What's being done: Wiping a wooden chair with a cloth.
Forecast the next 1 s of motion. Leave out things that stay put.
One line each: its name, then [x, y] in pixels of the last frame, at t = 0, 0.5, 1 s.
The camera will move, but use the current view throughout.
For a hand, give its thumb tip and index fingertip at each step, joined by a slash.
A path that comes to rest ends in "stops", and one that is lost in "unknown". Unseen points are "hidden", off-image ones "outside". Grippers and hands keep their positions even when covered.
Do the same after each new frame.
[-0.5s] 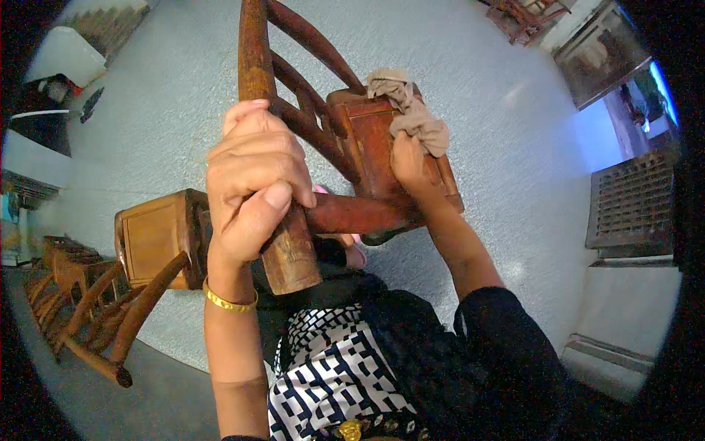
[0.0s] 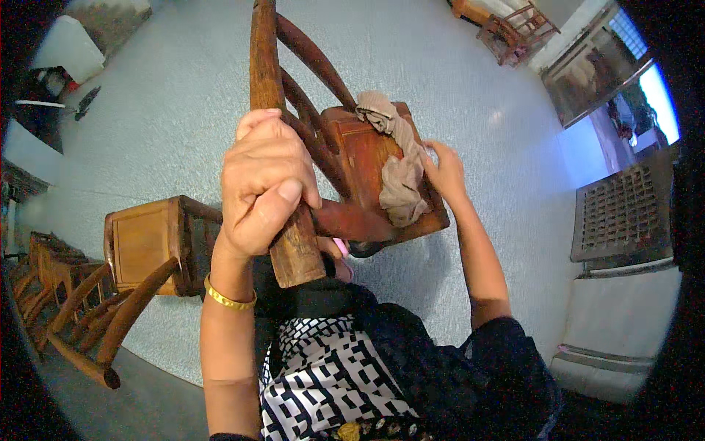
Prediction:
beige cloth: [403, 163] [403, 161] [391, 173]
right hand: [424, 155]/[426, 143] [364, 140]/[361, 117] [352, 147]/[350, 141]

